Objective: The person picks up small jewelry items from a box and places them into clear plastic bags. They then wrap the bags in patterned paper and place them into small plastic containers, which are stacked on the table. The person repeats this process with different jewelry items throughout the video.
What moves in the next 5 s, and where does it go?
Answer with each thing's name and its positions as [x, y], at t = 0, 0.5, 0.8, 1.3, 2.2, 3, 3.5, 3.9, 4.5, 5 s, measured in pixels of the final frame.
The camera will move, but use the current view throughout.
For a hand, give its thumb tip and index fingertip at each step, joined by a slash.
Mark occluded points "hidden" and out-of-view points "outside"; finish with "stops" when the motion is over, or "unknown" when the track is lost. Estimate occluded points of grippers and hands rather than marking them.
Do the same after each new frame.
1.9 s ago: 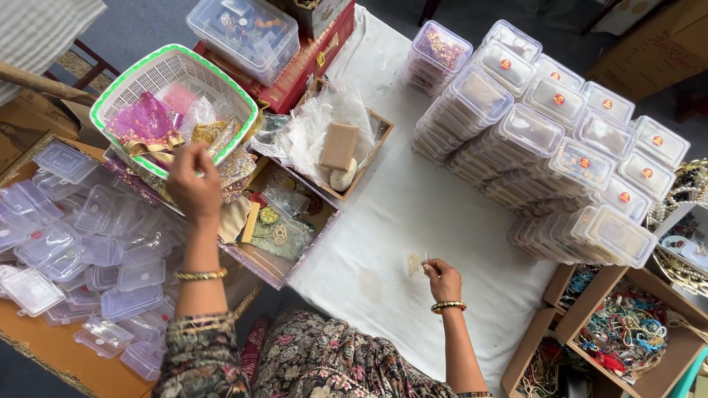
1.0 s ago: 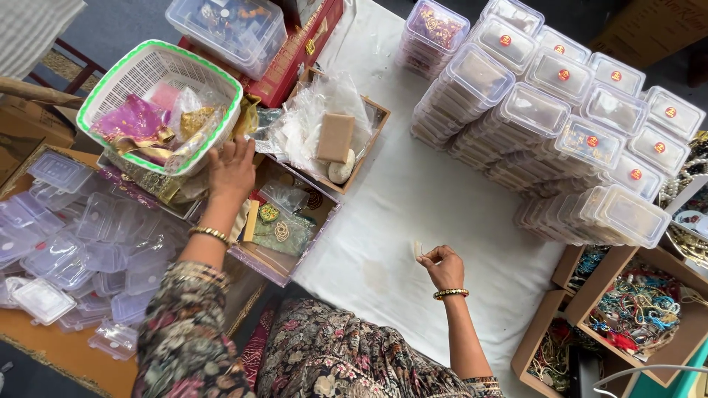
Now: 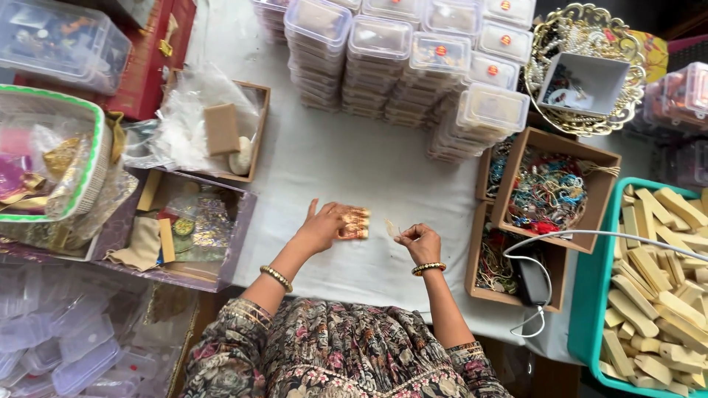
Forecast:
small clear jewelry bag: [393, 229] [388, 243] [388, 251] [392, 244] [392, 242] [383, 250] stops
left hand: [330, 234]/[340, 236] [383, 234]/[388, 239] [385, 240]/[390, 246] [378, 228]/[378, 227] [364, 231]/[364, 221] [384, 238]/[381, 238] [385, 238]/[379, 240] [386, 237]/[384, 246] [383, 240]/[383, 247] [384, 243]/[381, 248]
right hand: [397, 237]/[406, 238] [398, 239]/[400, 237] [395, 246]/[395, 244] [394, 247]/[396, 239] [392, 246]/[393, 229] [386, 244]/[384, 239] [387, 244]/[386, 239] [386, 245]/[387, 240] [389, 244]/[391, 235] [392, 245]/[394, 234]

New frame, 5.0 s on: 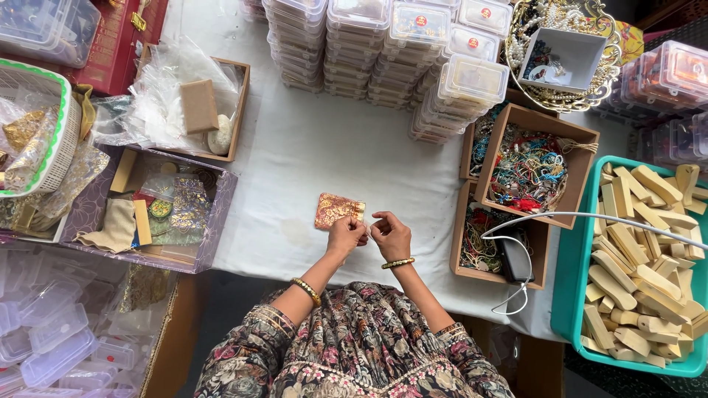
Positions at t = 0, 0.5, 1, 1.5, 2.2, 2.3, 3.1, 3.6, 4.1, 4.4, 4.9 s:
orange and gold patterned pouch: [337, 210] [337, 210] [337, 210] [332, 210] [339, 208] [338, 209] [341, 213] [357, 210] [365, 212] [367, 207] [366, 197]
left hand: [365, 225]/[362, 230] [363, 227]/[367, 223] [370, 227]/[373, 222] [365, 220]/[365, 212] [352, 221]/[350, 203] [350, 223]/[348, 205] [362, 227]/[367, 208] [370, 230]/[373, 209] [367, 222]/[369, 198] [362, 205]/[360, 207] [360, 205]/[357, 200]
right hand: [373, 226]/[375, 215] [368, 231]/[367, 215] [384, 224]/[380, 219] [378, 227]/[378, 218] [370, 225]/[372, 220] [371, 225]/[373, 220] [368, 223]/[371, 216] [372, 222]/[376, 202] [379, 218]/[378, 192] [372, 217]/[374, 202] [377, 208]/[380, 202]

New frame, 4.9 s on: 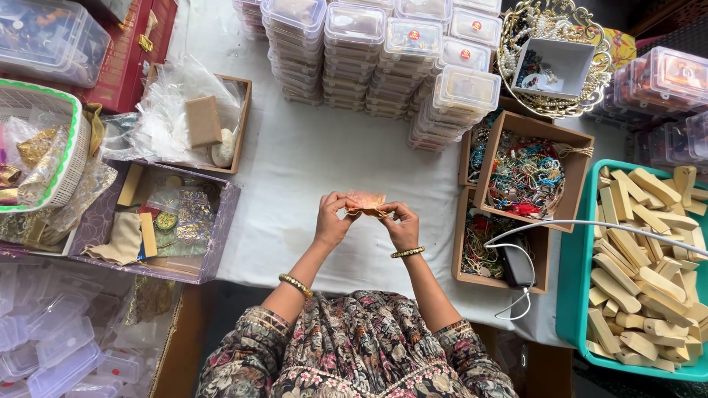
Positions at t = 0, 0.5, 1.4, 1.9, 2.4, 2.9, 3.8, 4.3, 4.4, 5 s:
orange and gold patterned pouch: [365, 203] [365, 218] [350, 222] [357, 228] [356, 244] [357, 245] [343, 249] [359, 226] stops
small clear plastic container with red sticker: hidden hidden hidden hidden hidden [131, 318] [332, 217] [338, 221] [336, 223] [339, 212]
left hand: [360, 212]/[357, 206] [357, 218]/[348, 217] [262, 247]/[259, 244] [176, 344]/[152, 340] [181, 340]/[176, 329] [111, 312]/[123, 292] [330, 236]/[320, 202] [325, 214]/[335, 224] [323, 213]/[335, 219] [329, 218]/[323, 201]
right hand: [377, 214]/[379, 209] [374, 226]/[380, 223] [357, 228]/[360, 220] [359, 231]/[364, 225] [357, 248]/[364, 244] [359, 248]/[366, 242] [344, 250]/[347, 243] [359, 226]/[360, 221] stops

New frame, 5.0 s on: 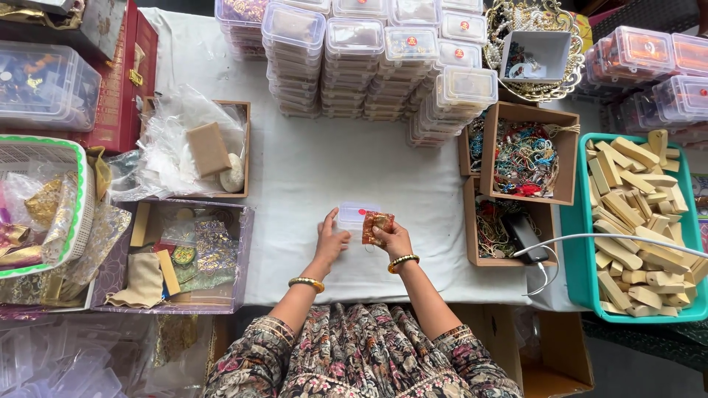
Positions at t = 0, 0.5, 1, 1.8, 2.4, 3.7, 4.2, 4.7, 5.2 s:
orange and gold patterned pouch: [377, 228] [384, 222] [360, 220] [365, 229] [365, 234] [351, 229] [349, 230] [348, 227] [397, 196]
small clear plastic container with red sticker: [356, 219] [360, 219] [361, 215] [369, 220] [367, 224] [351, 227] [349, 228] [348, 226] [397, 196]
left hand: [349, 227]/[337, 211] [348, 208]/[351, 203] [350, 203]/[349, 197] [352, 221]/[352, 215] [351, 239]/[359, 220] [333, 230]/[339, 219] [334, 236]/[341, 222] [332, 233]/[341, 222] [320, 235]/[316, 219]
right hand: [375, 227]/[375, 223] [382, 221]/[384, 213] [370, 221]/[365, 221] [374, 234]/[366, 220] [376, 234]/[366, 221] [351, 245]/[364, 217] [350, 247]/[359, 221] [351, 246]/[357, 223] [405, 212]/[411, 183]

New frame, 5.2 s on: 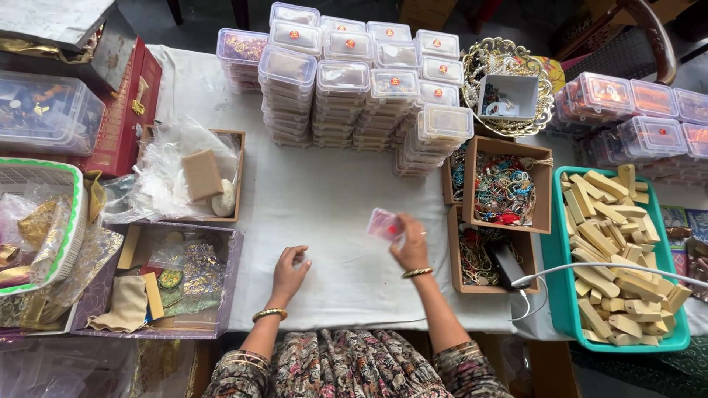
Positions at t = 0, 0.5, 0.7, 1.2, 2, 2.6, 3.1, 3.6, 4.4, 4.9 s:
orange and gold patterned pouch: [386, 226] [460, 135] [466, 111] [448, 86] stops
small clear plastic container with red sticker: [386, 226] [460, 135] [466, 110] [448, 85] stops
thin thread bracelet: hidden hidden hidden hidden hidden hidden hidden hidden [559, 162] [489, 198]
left hand: [310, 263]/[307, 248] [310, 253]/[308, 244] [309, 250]/[307, 242] [309, 249]/[307, 242] [306, 249]/[304, 242] [99, 331]/[94, 323] [165, 284]/[164, 279] [222, 265]/[225, 261] [333, 254]/[337, 250] [440, 226]/[433, 184]
right hand: [394, 242]/[399, 213] [472, 153]/[480, 116] [477, 126]/[485, 88] [456, 103]/[459, 61] [401, 159]/[398, 155] [352, 266]/[356, 238] [352, 265]/[355, 240] [497, 208]/[498, 202] [537, 167]/[540, 168] [497, 194]/[495, 186]

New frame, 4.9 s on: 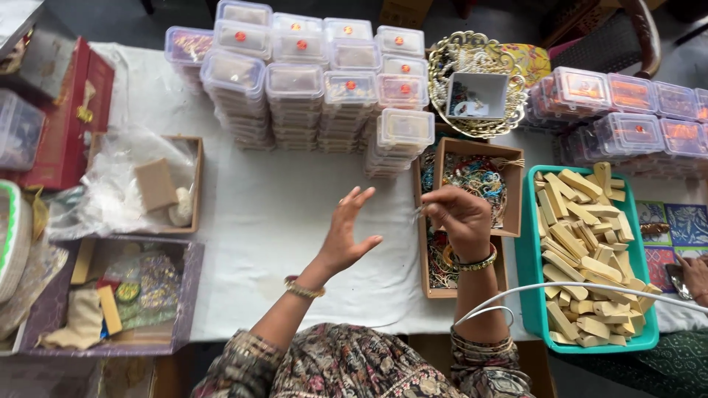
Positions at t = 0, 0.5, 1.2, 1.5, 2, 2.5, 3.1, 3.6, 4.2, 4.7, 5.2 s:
thin thread bracelet: [420, 210] [368, 227] [332, 244] [325, 243] [323, 256] [299, 255] [307, 249] [315, 252] [312, 258] [311, 258] [308, 263]
left hand: [379, 237]/[370, 194] [363, 253]/[364, 251] [322, 250]/[322, 262] [291, 243]/[300, 252] [318, 260]/[326, 259] [280, 240]/[290, 247] [290, 234]/[302, 239] [314, 249]/[315, 262] [310, 255]/[307, 256] [308, 253]/[312, 250] [306, 257]/[306, 255]
right hand: [429, 206]/[426, 197] [386, 207]/[383, 203] [339, 245]/[335, 242] [345, 245]/[344, 241] [323, 261]/[325, 254] [306, 272]/[302, 266] [316, 256]/[313, 256] [314, 255]/[319, 248] [315, 258]/[314, 254] [318, 253]/[317, 248] [307, 261]/[302, 247]

